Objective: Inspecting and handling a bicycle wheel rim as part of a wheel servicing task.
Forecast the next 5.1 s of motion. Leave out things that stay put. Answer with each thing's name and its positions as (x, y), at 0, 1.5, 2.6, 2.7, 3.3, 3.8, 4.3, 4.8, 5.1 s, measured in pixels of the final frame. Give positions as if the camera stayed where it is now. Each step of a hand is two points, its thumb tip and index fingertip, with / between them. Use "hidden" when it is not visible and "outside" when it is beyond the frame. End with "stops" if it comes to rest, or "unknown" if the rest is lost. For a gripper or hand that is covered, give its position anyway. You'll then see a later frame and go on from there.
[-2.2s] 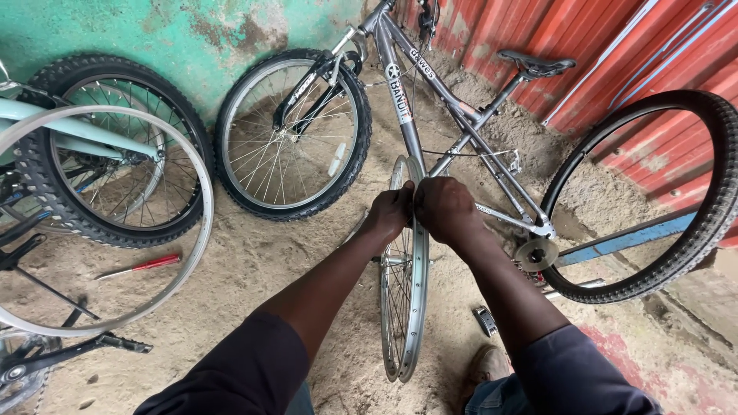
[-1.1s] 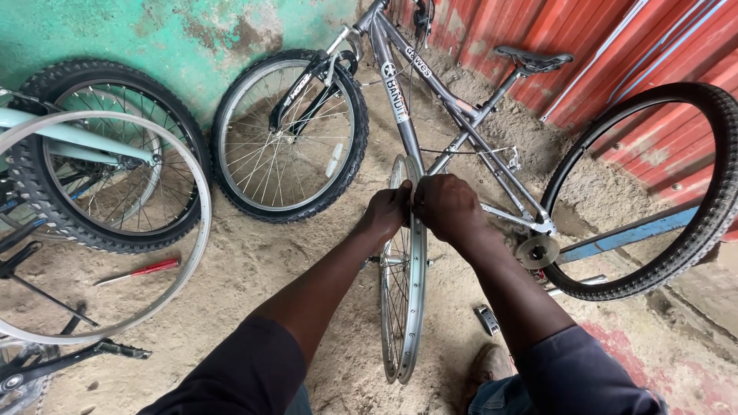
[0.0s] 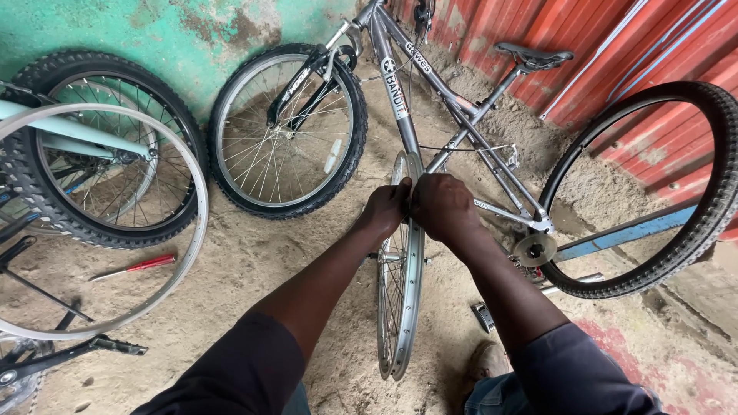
right hand: (423, 200)/(426, 200) (420, 217)/(425, 207) (422, 200)/(425, 197) (421, 199)/(423, 195) (426, 200)/(429, 198) (421, 204)/(424, 198) (425, 201)/(426, 195) stops

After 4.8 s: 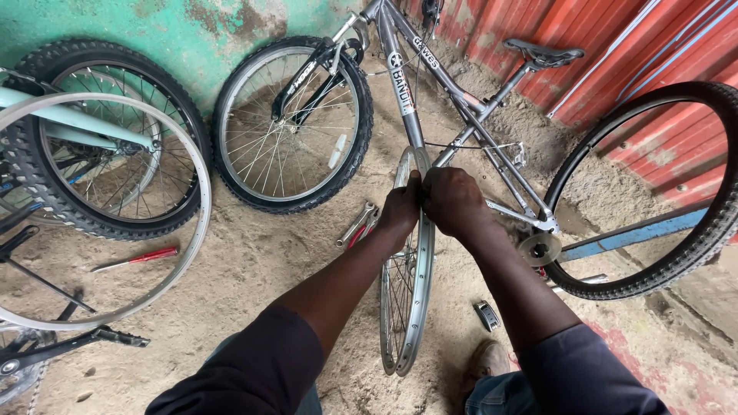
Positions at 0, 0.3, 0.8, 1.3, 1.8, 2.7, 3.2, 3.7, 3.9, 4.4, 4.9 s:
silver spoked bicycle wheel without tire: (407, 261) (407, 261) (406, 260) (406, 261) (404, 261) (406, 261) (408, 261) (408, 260) (410, 261) (402, 248) (398, 243)
left hand: (413, 168)/(427, 203) (414, 169)/(427, 204) (416, 171)/(426, 207) (414, 170)/(429, 205) (415, 176)/(427, 203) (419, 170)/(434, 204) (418, 171)/(431, 206) (416, 170)/(430, 206) (413, 169)/(425, 204) (391, 173)/(399, 197) (395, 197)/(396, 191)
right hand: (430, 196)/(431, 189) (432, 193)/(434, 191) (430, 198)/(433, 196) (431, 200)/(435, 194) (430, 199)/(437, 195) (432, 188)/(437, 195) (429, 191)/(434, 194) (433, 202)/(432, 197) (434, 202)/(432, 197) (440, 191)/(431, 207) (390, 229)/(417, 230)

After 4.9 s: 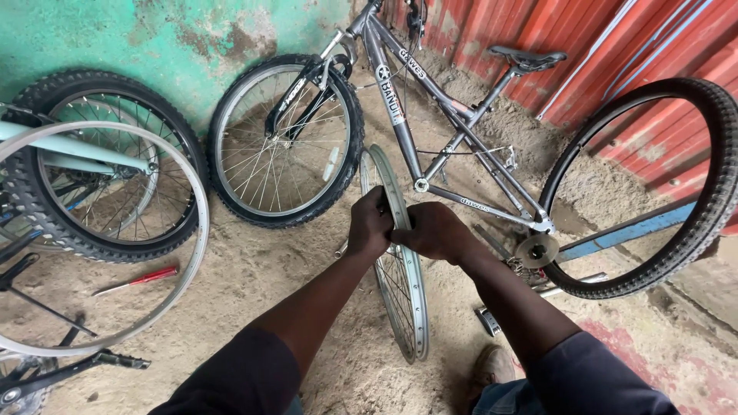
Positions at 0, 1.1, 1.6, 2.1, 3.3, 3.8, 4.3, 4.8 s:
silver spoked bicycle wheel without tire: (395, 254) (402, 269) (403, 269) (398, 270) stops
left hand: (392, 208)/(392, 202) (389, 194)/(389, 193) (388, 194)/(384, 191) (398, 204)/(400, 191) (397, 192)/(397, 190) (399, 193)/(400, 189) (398, 190)/(400, 187) (397, 194)/(394, 188)
right hand: (387, 240)/(413, 240) (397, 223)/(412, 230) (394, 216)/(401, 225) (395, 217)/(402, 227) (388, 209)/(398, 226) stops

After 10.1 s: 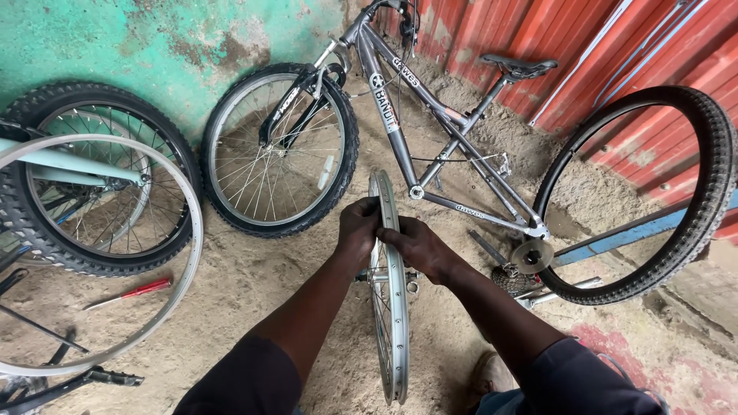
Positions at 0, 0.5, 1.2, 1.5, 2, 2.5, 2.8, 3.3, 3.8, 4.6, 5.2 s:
left hand: (385, 205)/(381, 205) (381, 212)/(384, 207) (376, 207)/(378, 205) (372, 206)/(372, 203) (381, 206)/(378, 205) (399, 214)/(394, 217) (398, 222)/(396, 225) (409, 241)/(408, 246) (406, 232)/(395, 238) (403, 232)/(400, 244) (405, 235)/(404, 246)
right hand: (376, 233)/(384, 245) (377, 231)/(385, 244) (377, 230)/(386, 243) (364, 231)/(380, 246) (383, 211)/(400, 225) (401, 214)/(403, 206) (404, 210)/(408, 205) (409, 221)/(414, 214) (409, 216)/(415, 209) stops

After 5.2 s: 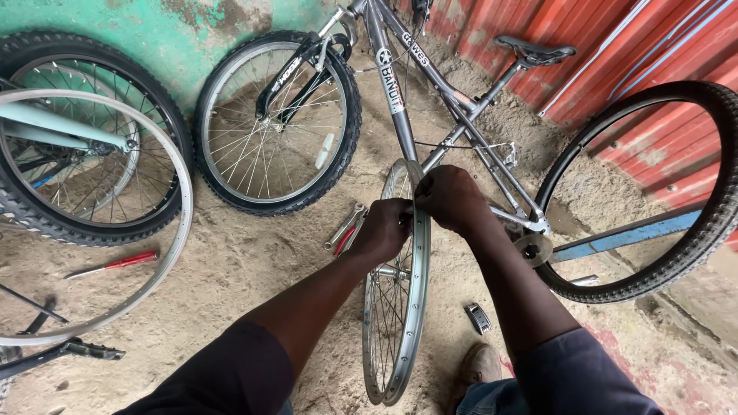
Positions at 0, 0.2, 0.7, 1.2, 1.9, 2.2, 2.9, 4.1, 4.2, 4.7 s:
left hand: (410, 218)/(408, 230) (409, 219)/(408, 228) (408, 218)/(409, 228) (408, 218)/(406, 230) (407, 223)/(403, 232) (410, 228)/(408, 239) (410, 233)/(410, 243) (410, 225)/(413, 233) (403, 218)/(408, 224) (379, 236)/(389, 236)
right hand: (418, 199)/(421, 193) (419, 200)/(422, 194) (414, 198)/(419, 193) (417, 202)/(422, 196) (421, 201)/(426, 195) (424, 198)/(428, 192) (424, 203)/(427, 197) (429, 184)/(434, 187) (439, 175)/(435, 182) (408, 205)/(416, 221)

